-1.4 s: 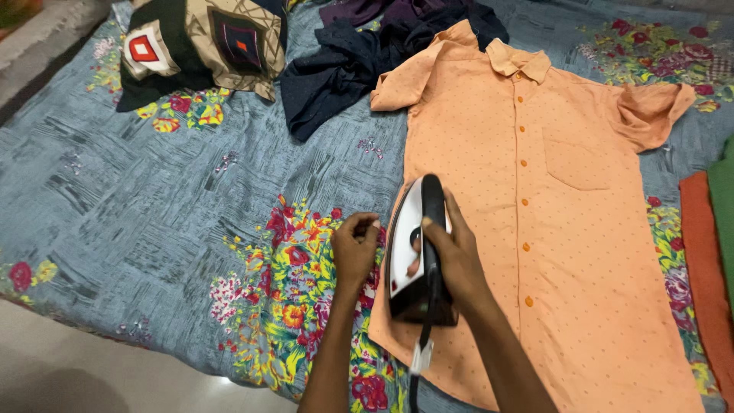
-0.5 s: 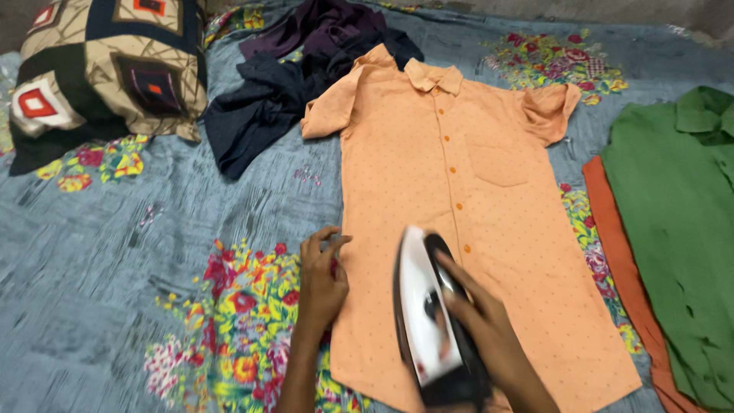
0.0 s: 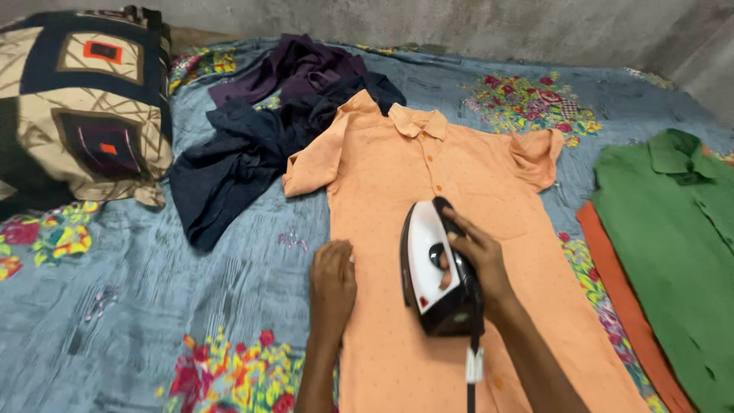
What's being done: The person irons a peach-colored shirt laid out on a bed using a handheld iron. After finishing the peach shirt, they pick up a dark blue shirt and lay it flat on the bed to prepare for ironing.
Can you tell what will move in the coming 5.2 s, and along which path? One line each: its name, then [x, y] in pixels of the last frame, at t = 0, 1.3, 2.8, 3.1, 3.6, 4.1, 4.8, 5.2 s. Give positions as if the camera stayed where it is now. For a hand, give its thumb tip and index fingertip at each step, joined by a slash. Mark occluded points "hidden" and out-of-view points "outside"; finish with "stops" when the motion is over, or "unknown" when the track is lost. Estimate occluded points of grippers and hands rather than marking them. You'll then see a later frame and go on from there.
black and white iron: [440, 268] [387, 201] [395, 157] [416, 209] [423, 222] [385, 183] [387, 273] [370, 193]
left hand: [348, 259]/[349, 248] [343, 261]/[339, 233] [345, 266]/[336, 231] [338, 260]/[334, 228] [344, 259]/[331, 228] [337, 253]/[332, 231] [332, 258]/[332, 240] [332, 254]/[329, 234]
right hand: [453, 241]/[444, 215] [393, 170]/[386, 154] [402, 127]/[395, 112] [425, 178]/[417, 160] [434, 194]/[426, 176] [389, 154]/[380, 136] [384, 248]/[378, 222] [373, 159]/[366, 143]

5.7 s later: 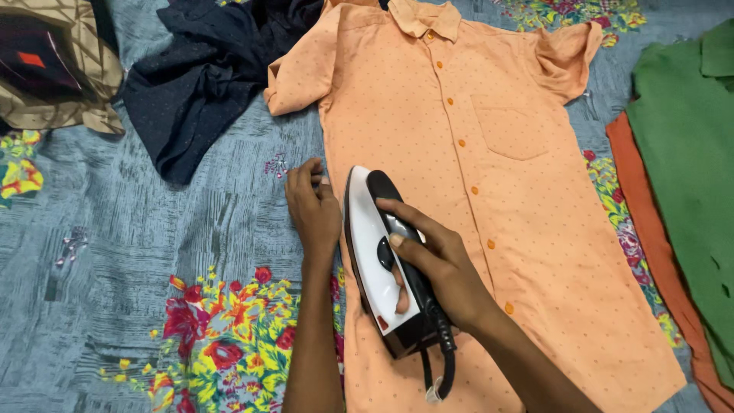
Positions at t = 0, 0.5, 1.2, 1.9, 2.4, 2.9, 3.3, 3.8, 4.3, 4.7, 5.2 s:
black and white iron: [393, 262] [365, 141] [449, 352] [401, 175] [428, 392] [385, 234] [381, 242] [399, 366] [432, 222] [455, 384] [419, 232]
left hand: [326, 184]/[320, 164] [326, 183]/[321, 160] [333, 239]/[319, 220] [324, 226]/[327, 207] [338, 236]/[331, 222] [335, 228]/[329, 226] [329, 225]/[326, 220] [331, 224]/[326, 219] [337, 228]/[329, 225] [337, 231]/[330, 229] [327, 227]/[323, 224]
right hand: [397, 244]/[379, 208] [372, 98]/[360, 77] [467, 320]/[439, 268] [414, 136]/[406, 104] [435, 373]/[409, 316] [389, 195]/[399, 153] [383, 204]/[391, 159] [405, 336]/[409, 268] [444, 180]/[439, 142] [471, 373]/[461, 307] [417, 195]/[412, 156]

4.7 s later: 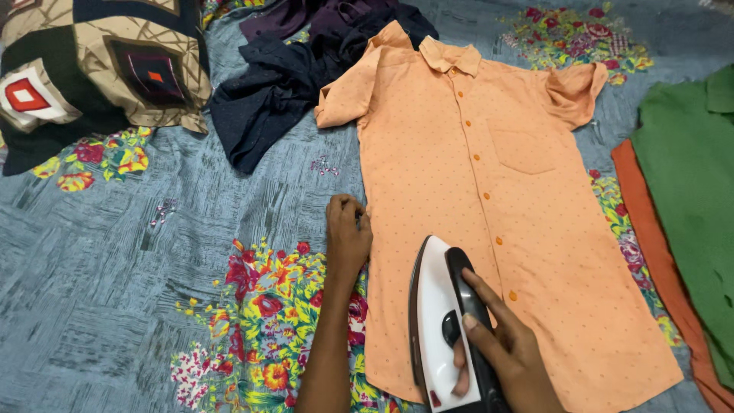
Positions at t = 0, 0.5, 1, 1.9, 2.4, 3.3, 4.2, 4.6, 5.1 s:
black and white iron: [454, 330] [434, 213] [518, 400] [567, 254] [563, 249] [561, 187] [536, 102] [521, 91] [513, 144]
left hand: [366, 216]/[361, 213] [359, 212]/[356, 209] [375, 223]/[358, 196] [482, 221]/[473, 196] [478, 223]/[476, 198] [480, 222]/[473, 201] [474, 168]/[467, 152] [470, 163]/[466, 148] [466, 164]/[465, 142]
right hand: [467, 317]/[465, 273] [432, 179]/[432, 152] [533, 337]/[499, 282] [582, 231]/[565, 202] [572, 223]/[555, 192] [579, 153]/[576, 131] [554, 66]/[549, 50] [534, 54]/[526, 39] [531, 119]/[519, 102]

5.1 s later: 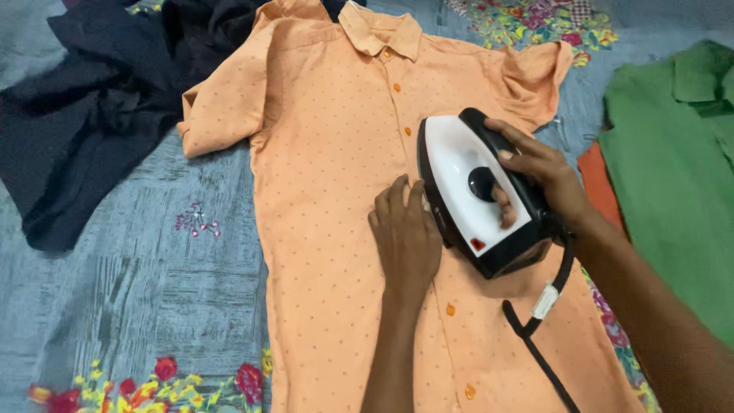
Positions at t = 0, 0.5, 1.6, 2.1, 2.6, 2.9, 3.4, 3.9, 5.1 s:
black and white iron: [484, 193] [448, 80] [479, 85] [524, 83] [544, 143] [540, 131] [518, 143] stops
peach button-up shirt: [445, 258] [445, 258] [445, 258] [445, 258] [445, 258] [445, 258] [445, 258] [433, 192] [445, 185]
left hand: [423, 215]/[420, 184] [426, 212]/[420, 183] [428, 221]/[422, 196] [436, 225]/[433, 200] [448, 299]/[444, 271] [460, 342]/[456, 308] [258, 283]/[244, 258] [237, 264]/[225, 250] [257, 264]/[253, 253]
right hand: [508, 160]/[488, 129] [461, 32]/[452, 9] [493, 40]/[488, 18] [518, 142]/[533, 98] [491, 217]/[494, 192] [484, 214]/[504, 179] [498, 235]/[521, 228] [216, 130]/[219, 127] [313, 106]/[311, 86]

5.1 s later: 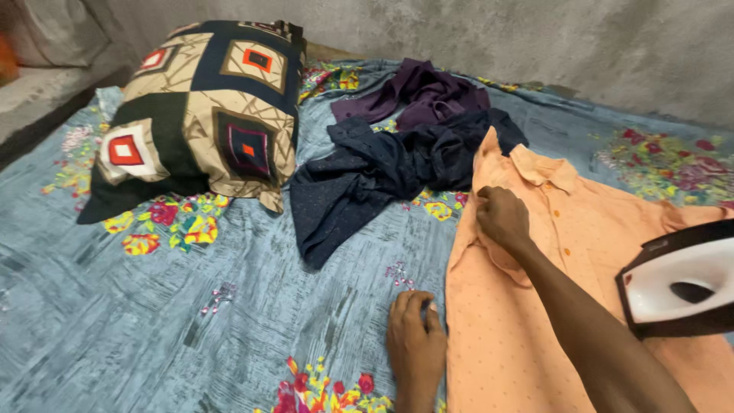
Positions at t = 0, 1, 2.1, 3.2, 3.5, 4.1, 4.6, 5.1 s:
peach button-up shirt: [579, 293] [575, 367] [595, 399] [559, 296] [546, 294] [543, 300] [545, 315] [545, 315]
left hand: [431, 309]/[428, 300] outside outside [484, 232]/[449, 192] [441, 220]/[401, 193] [411, 221]/[384, 205] [403, 252]/[372, 233] [433, 370]/[417, 344]
right hand: [479, 202]/[480, 187] outside/[524, 409] outside/[512, 412] [504, 181]/[501, 166] [472, 161]/[475, 148] [474, 149]/[480, 142] [480, 280]/[488, 260] outside

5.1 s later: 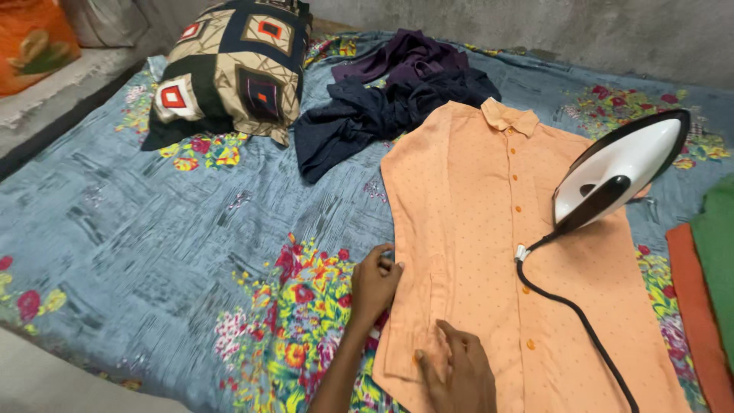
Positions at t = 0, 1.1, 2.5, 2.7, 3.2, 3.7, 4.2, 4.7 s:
black and white iron: [616, 172] [616, 172] [436, 156] [430, 153] [453, 190] [449, 153] [435, 221] [425, 191]
left hand: [401, 265]/[391, 248] [381, 279]/[373, 258] [374, 215]/[375, 187] [371, 216]/[371, 188] [371, 211]/[372, 187] [369, 212]/[369, 187] [370, 214]/[368, 188] [382, 207]/[376, 193]
right hand: [423, 357]/[442, 322] [546, 223]/[593, 211] [444, 104]/[438, 126] [437, 104]/[430, 120] [458, 145]/[449, 166] [453, 110]/[448, 132] [442, 181]/[437, 205] [428, 147]/[422, 172]

